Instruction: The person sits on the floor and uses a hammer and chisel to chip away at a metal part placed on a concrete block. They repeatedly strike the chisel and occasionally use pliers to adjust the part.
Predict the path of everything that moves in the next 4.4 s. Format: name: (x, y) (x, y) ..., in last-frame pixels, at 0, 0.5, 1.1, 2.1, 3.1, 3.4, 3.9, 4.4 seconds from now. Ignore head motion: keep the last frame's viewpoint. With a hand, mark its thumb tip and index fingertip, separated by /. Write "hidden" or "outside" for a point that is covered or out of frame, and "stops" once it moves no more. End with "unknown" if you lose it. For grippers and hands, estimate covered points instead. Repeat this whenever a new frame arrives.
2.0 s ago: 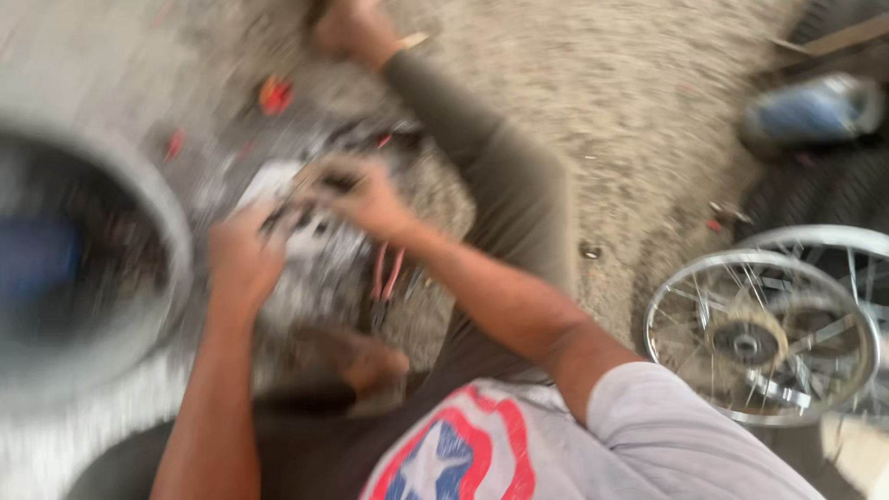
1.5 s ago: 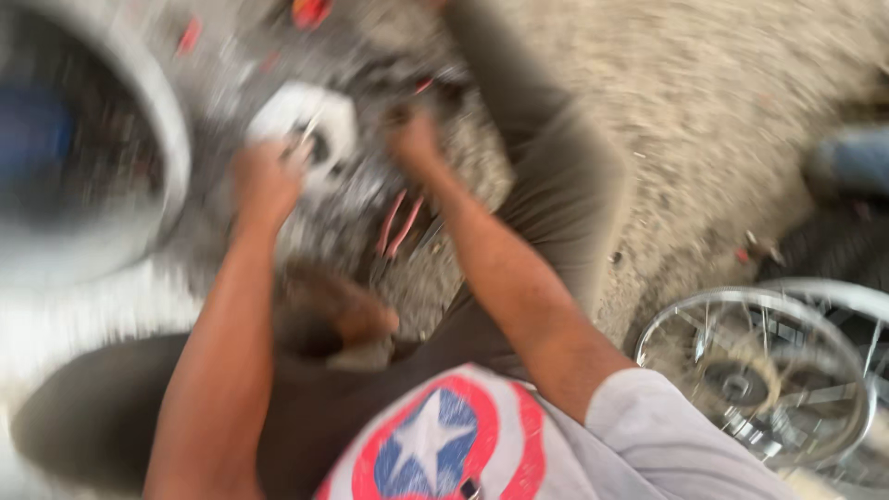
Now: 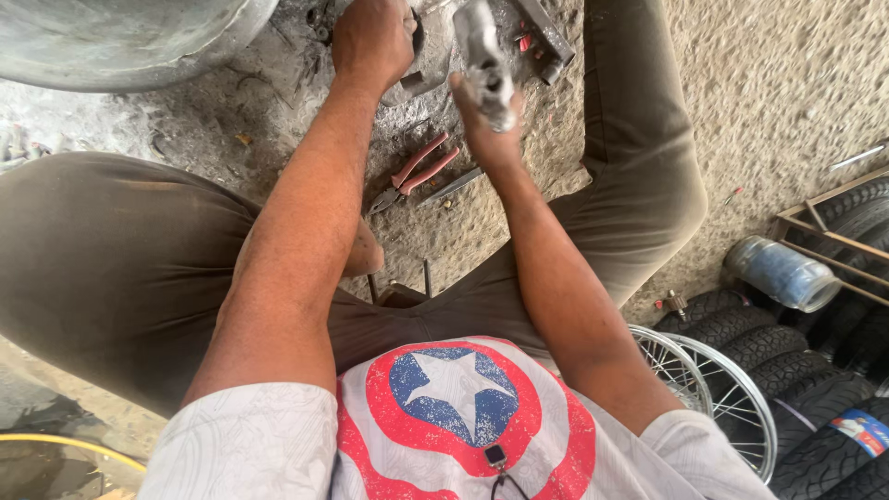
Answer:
steel-handled hammer: (486, 83) (481, 77) (480, 71) (508, 54) (483, 75) (501, 59) (504, 65) (518, 61)
right hand: (458, 79)/(474, 83) (457, 70)/(455, 90) (465, 60)/(460, 91) (478, 37)/(474, 74) (457, 70)/(452, 92) (470, 44)/(465, 75) (470, 37)/(477, 73) (486, 34)/(484, 76)

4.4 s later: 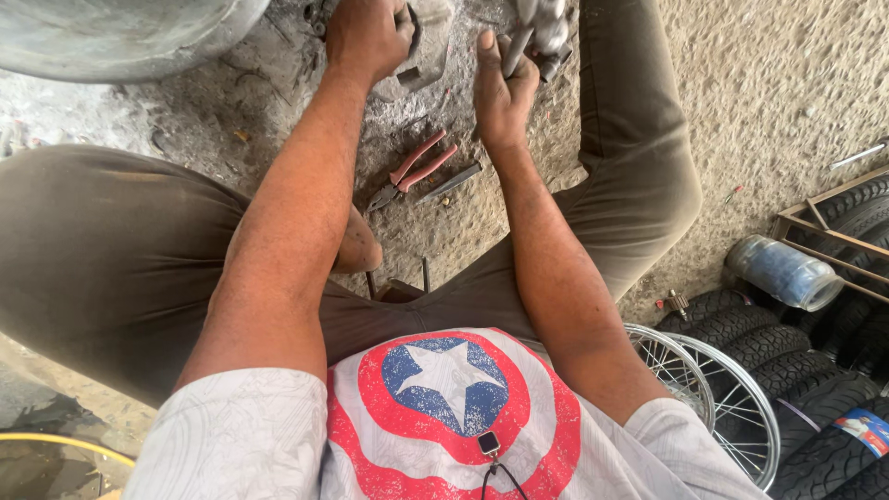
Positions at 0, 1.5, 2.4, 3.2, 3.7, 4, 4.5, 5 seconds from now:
steel-handled hammer: (514, 56) (477, 67) (490, 60) (462, 70) (485, 65) (486, 63) (479, 62) (481, 70)
right hand: (482, 29)/(481, 71) (451, 50)/(449, 82) (464, 35)/(462, 74) (445, 57)/(445, 85) (461, 40)/(453, 68) stops

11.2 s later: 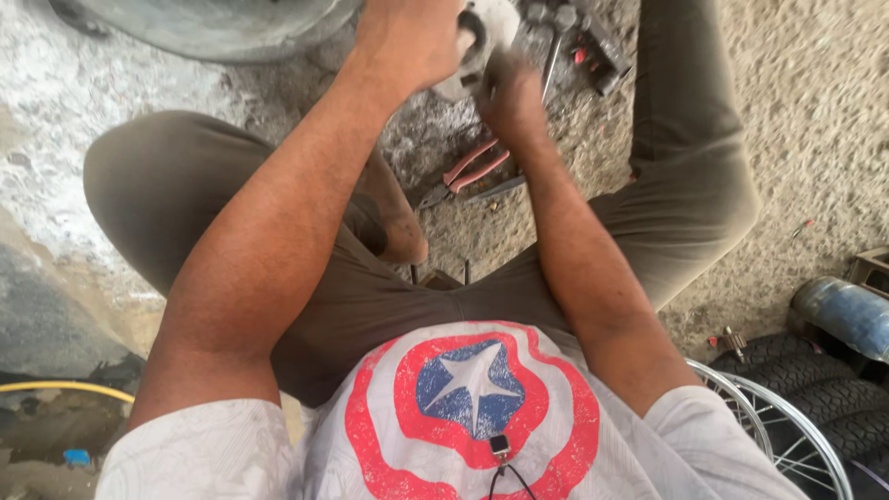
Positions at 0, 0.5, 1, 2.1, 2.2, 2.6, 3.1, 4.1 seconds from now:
pink-handled pliers: (465, 174) (465, 174) (465, 174) (452, 182) (452, 180) (465, 153) (501, 116) (472, 128)
small curved metal part with pin: (463, 39) (458, 41) (454, 42) outside outside outside outside outside
right hand: (497, 78)/(498, 78) (488, 69)/(496, 75) (485, 85)/(489, 89) (465, 175)/(462, 144) (466, 175)/(461, 143) (471, 163)/(487, 157) (489, 143)/(478, 136) (471, 138)/(465, 158)

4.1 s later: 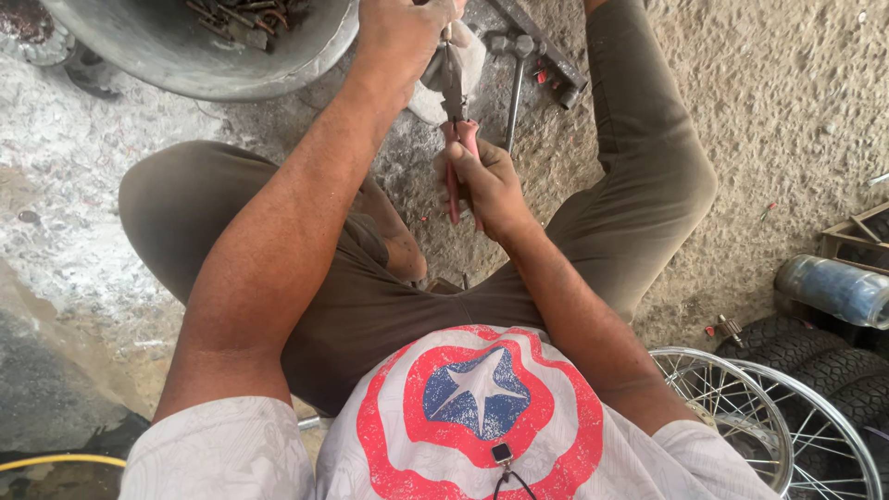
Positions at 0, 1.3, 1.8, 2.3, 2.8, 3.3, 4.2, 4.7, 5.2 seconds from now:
pink-handled pliers: (458, 132) (485, 144) (448, 177) (447, 190) (469, 137) (499, 112) (488, 113) (480, 113) (496, 109)
small curved metal part with pin: (444, 21) (475, 22) hidden hidden (441, 36) (437, 49) hidden hidden hidden
left hand: outside/(454, 7) outside/(483, 18) unknown
right hand: (457, 148)/(453, 168) (514, 156)/(502, 195) (448, 201)/(438, 191) (433, 203)/(448, 211) (449, 164)/(455, 172) (464, 137)/(484, 157) (466, 141)/(485, 155) (475, 141)/(491, 156) (476, 139)/(504, 159)

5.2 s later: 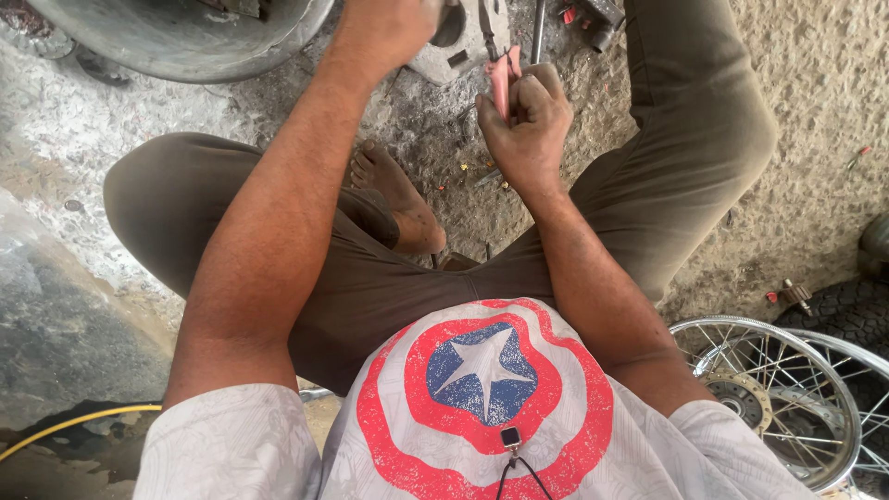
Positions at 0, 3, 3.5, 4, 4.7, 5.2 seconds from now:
pink-handled pliers: (499, 67) (507, 62) (465, 133) hidden hidden hidden
right hand: (486, 100)/(517, 122) (497, 94)/(505, 106) (474, 150)/(479, 148) (489, 156)/(496, 140) (500, 124)/(509, 121) (498, 132)/(507, 128)

